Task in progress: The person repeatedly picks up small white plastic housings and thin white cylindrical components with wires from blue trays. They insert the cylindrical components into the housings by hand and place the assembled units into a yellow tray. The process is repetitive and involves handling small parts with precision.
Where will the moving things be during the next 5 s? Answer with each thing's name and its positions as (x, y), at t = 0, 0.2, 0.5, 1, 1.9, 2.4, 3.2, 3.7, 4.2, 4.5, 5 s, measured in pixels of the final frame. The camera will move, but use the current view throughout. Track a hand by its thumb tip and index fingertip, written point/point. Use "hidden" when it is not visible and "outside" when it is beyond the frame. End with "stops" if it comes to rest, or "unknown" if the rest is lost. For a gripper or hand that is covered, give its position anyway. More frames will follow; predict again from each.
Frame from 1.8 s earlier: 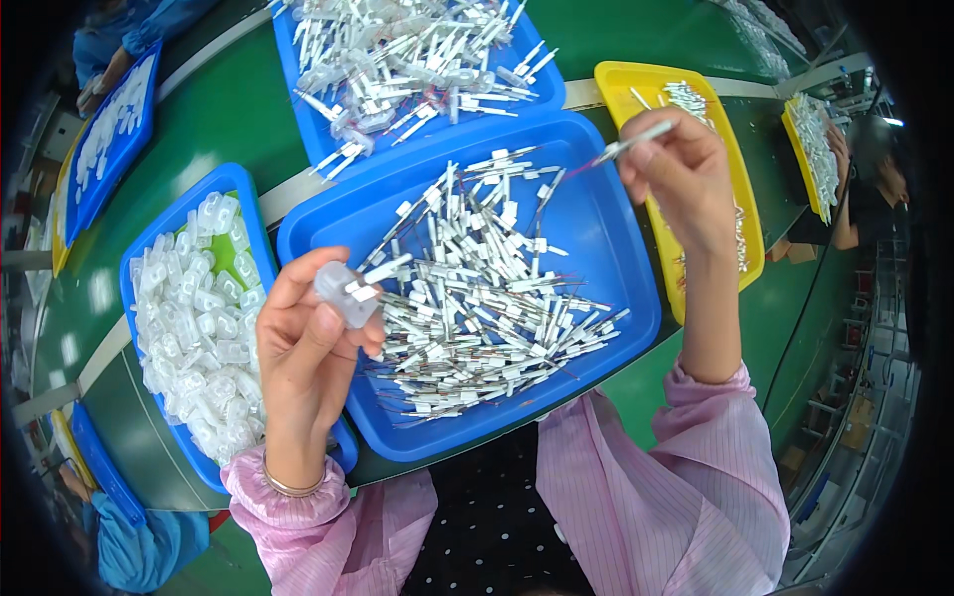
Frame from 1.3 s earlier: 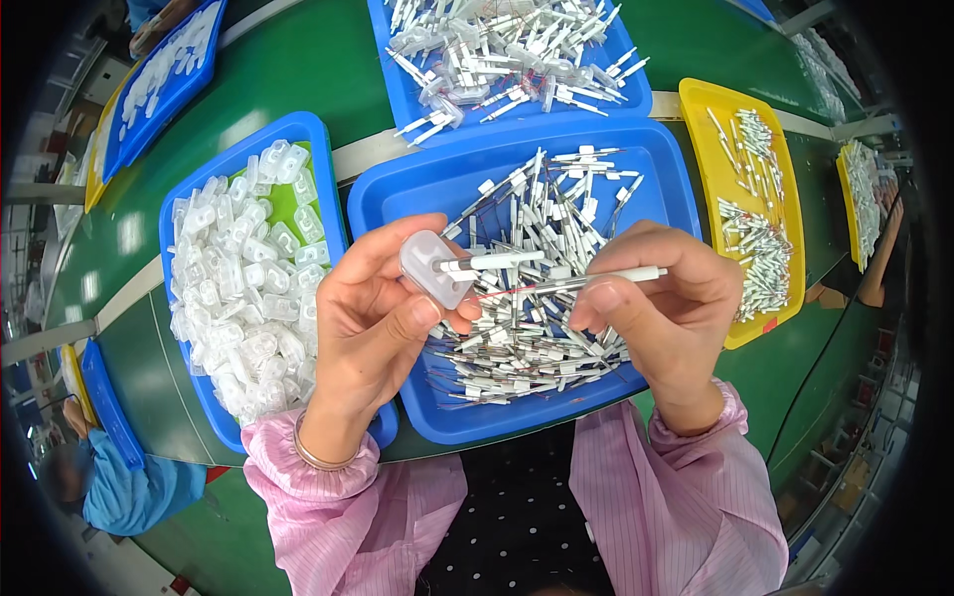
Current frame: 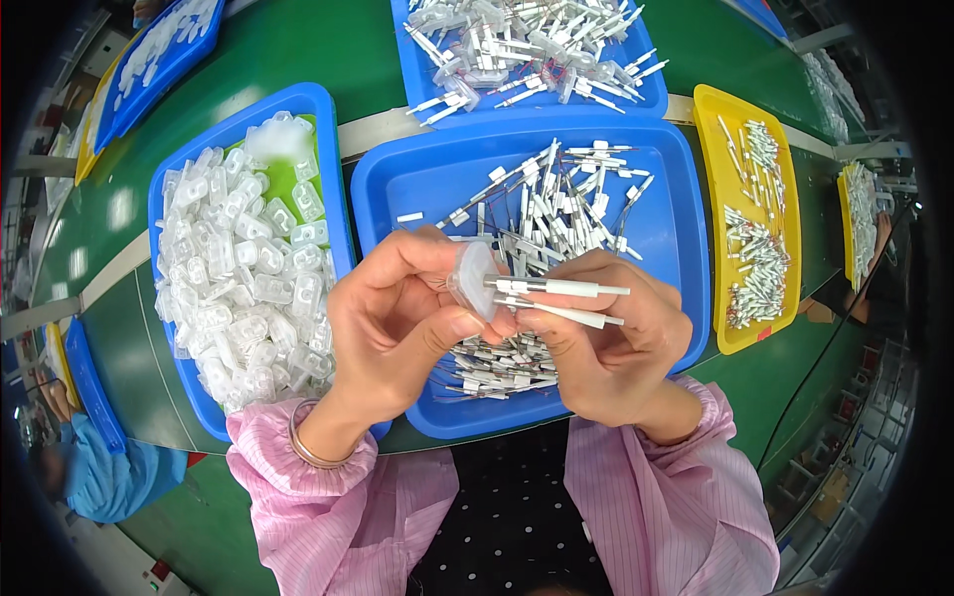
translucent plastic housing with fitted white rod: (475, 280) (480, 276) (493, 231) hidden hidden hidden hidden hidden hidden hidden hidden
thin white wired rod: (559, 311) (555, 310) (573, 250) hidden hidden hidden hidden hidden hidden hidden hidden
translucent plastic housing: hidden hidden hidden hidden (420, 246) (438, 265) (429, 266) (431, 273) (443, 260) (464, 270) (261, 293)
white wired rod with connector block: hidden hidden hidden hidden (599, 240) (551, 283) (541, 299) (526, 302) (513, 250) (495, 269) (297, 275)
left hand: (476, 311)/(474, 251) (482, 308)/(477, 251) (405, 213)/(402, 176) (310, 198)/(290, 210) (382, 244)/(428, 176) (411, 254)/(448, 200) (396, 261)/(446, 205) (398, 277)/(446, 213) (441, 284)/(445, 212) (456, 296)/(463, 236) (280, 319)/(241, 270)
right hand: (532, 306)/(532, 286) (521, 300)/(530, 280) (540, 252)/(550, 242) (460, 3)/outside (626, 247)/(631, 216) (601, 299)/(597, 279) (568, 327)/(573, 322) (588, 334)/(576, 316) (550, 256)/(536, 241) (516, 262)/(512, 255) (402, 58)/(391, 33)

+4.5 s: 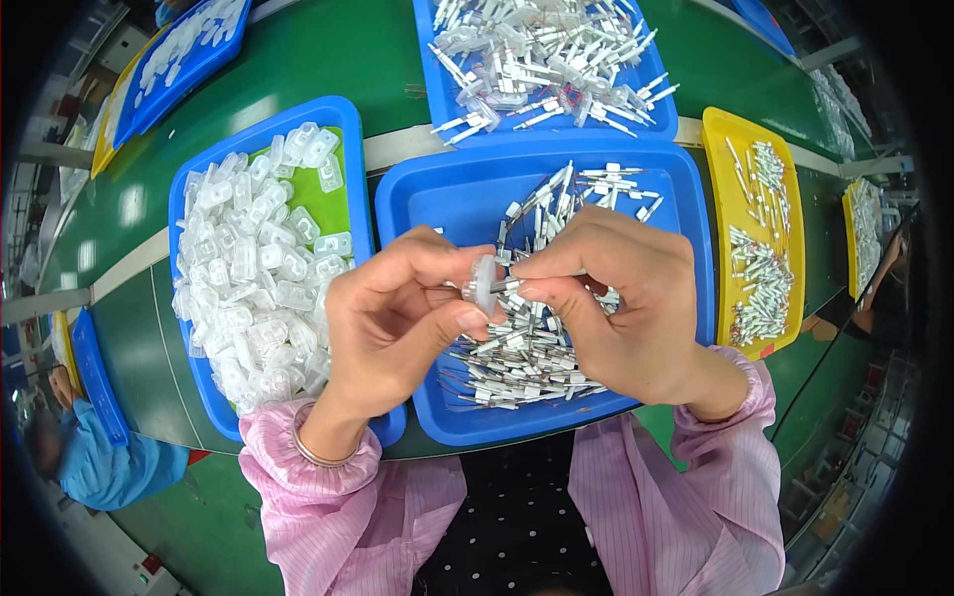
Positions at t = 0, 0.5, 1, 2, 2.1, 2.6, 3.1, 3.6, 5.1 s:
translucent plastic housing: (486, 285) (294, 297) (313, 297) (324, 286) (346, 287) (490, 295) (359, 191) (384, 207) (422, 235)
white wired rod with connector block: (516, 285) (333, 282) (329, 295) (378, 278) (401, 284) (517, 303) (413, 167) (423, 180) (478, 239)
thin white wired rod: hidden hidden hidden hidden hidden hidden hidden (555, 215) (559, 262)
left hand: (478, 308)/(487, 253) (311, 323)/(275, 274) (329, 329)/(296, 275) (318, 307)/(323, 257) (340, 310)/(346, 258) (491, 325)/(486, 283) (360, 203)/(353, 173) (358, 213)/(393, 185) (410, 253)/(431, 202)
right hand: (534, 279)/(532, 272) (432, 81)/(423, 56) (453, 63)/(452, 70) (441, 100)/(442, 92) (424, 302)/(423, 256) (545, 306)/(547, 304) (486, 246)/(484, 239) (546, 227)/(548, 211) (549, 268)/(549, 252)

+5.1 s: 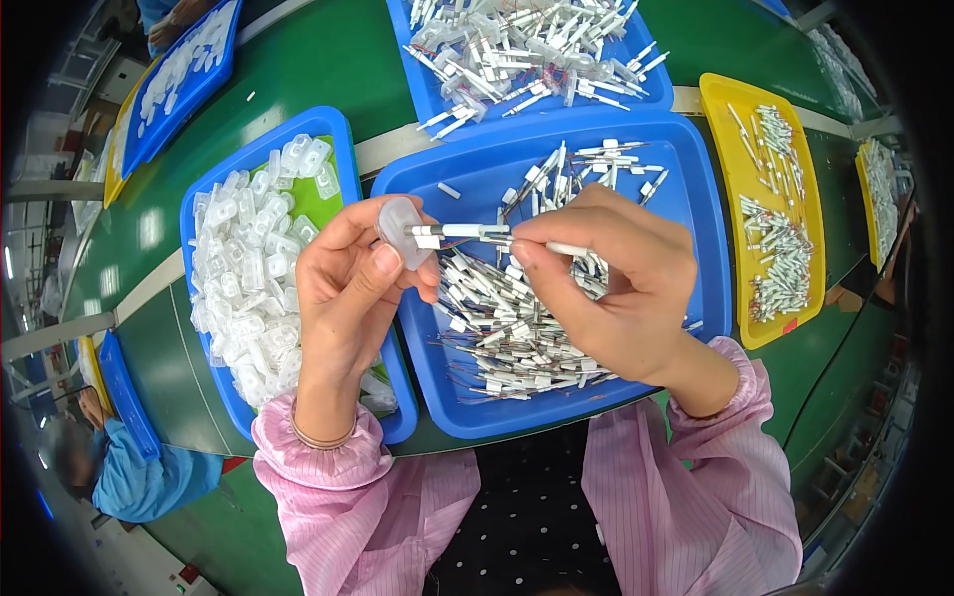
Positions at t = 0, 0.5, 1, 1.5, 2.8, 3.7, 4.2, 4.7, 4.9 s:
translucent plastic housing: (404, 232) (408, 236) (436, 247) (448, 264) hidden hidden hidden hidden hidden
white wired rod with connector block: (461, 231) (465, 237) (494, 229) (516, 249) hidden hidden hidden hidden hidden
thin white wired rod: (544, 246) (530, 262) (520, 232) (524, 267) hidden hidden hidden hidden hidden
translucent plastic housing: hidden hidden hidden hidden hidden hidden (414, 207) (462, 244) (466, 245)
thin white wired rod: hidden hidden hidden hidden hidden hidden (790, 124) (571, 240) (581, 240)
left hand: (391, 251)/(412, 199) (396, 254)/(411, 201) (442, 274)/(443, 215) (459, 286)/(443, 235) (334, 201)/(329, 186) (297, 167)/(284, 149) (419, 209)/(421, 169) (470, 275)/(470, 197) (469, 272)/(473, 191)
right hand: (535, 253)/(530, 237) (532, 265)/(521, 247) (509, 257)/(505, 233) (489, 275)/(499, 268) (666, 50)/(678, 36) (752, 148)/(749, 143) (785, 129)/(779, 126) (569, 256)/(565, 229) (579, 252)/(582, 229)

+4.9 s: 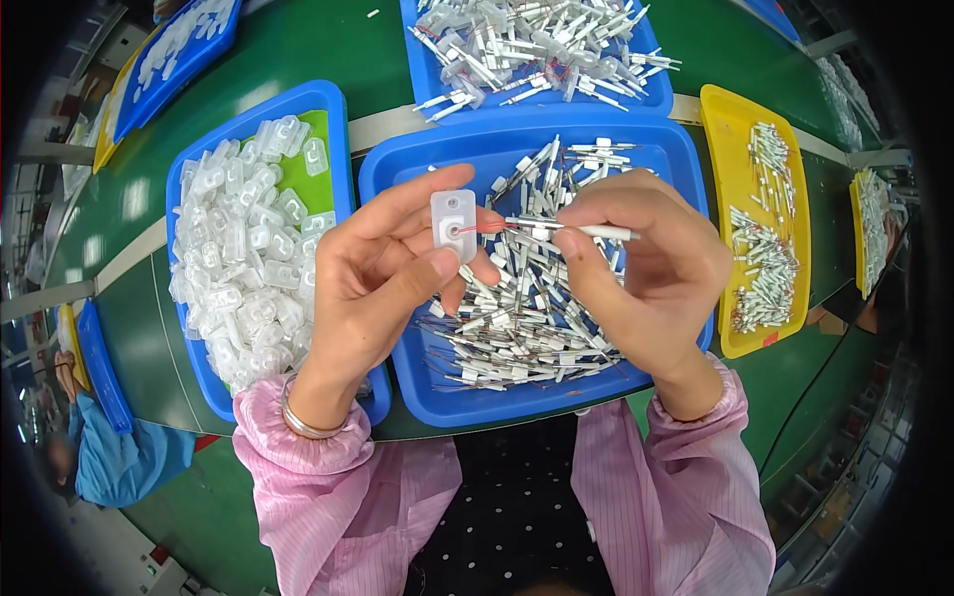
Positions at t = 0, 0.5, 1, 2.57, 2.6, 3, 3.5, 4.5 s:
translucent plastic housing: (453, 225) (456, 219) (444, 243) (412, 224) (414, 224) (430, 234) (431, 232) (426, 222)
thin white wired rod: (571, 228) (534, 259) (561, 236) (588, 223) (592, 227) (557, 249) (526, 263) (514, 272)
left hand: (454, 252)/(464, 172) (428, 241)/(455, 176) (453, 255)/(479, 192) (409, 225)/(438, 148) (412, 227)/(442, 151) (406, 251)/(449, 166) (413, 246)/(451, 165) (414, 239)/(441, 162)
right hand: (568, 240)/(573, 216) (553, 277)/(559, 260) (570, 248)/(573, 226) (581, 237)/(589, 217) (584, 241)/(593, 217) (567, 263)/(582, 235) (565, 319)/(570, 263) (560, 319)/(559, 270)

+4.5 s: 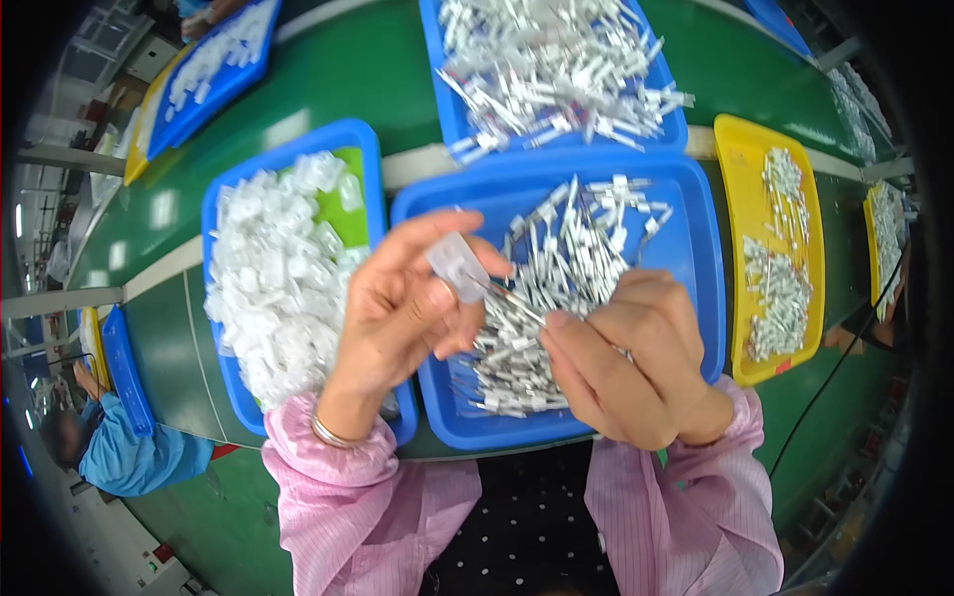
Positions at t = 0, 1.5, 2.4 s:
translucent plastic housing: (458, 267) (469, 279) (472, 284)
thin white wired rod: (534, 313) (555, 296) (545, 315)
left hand: (446, 283)/(471, 211) (472, 304)/(479, 232) (478, 315)/(481, 240)
right hand: (574, 354)/(573, 313) (581, 313)/(590, 294) (570, 332)/(582, 315)

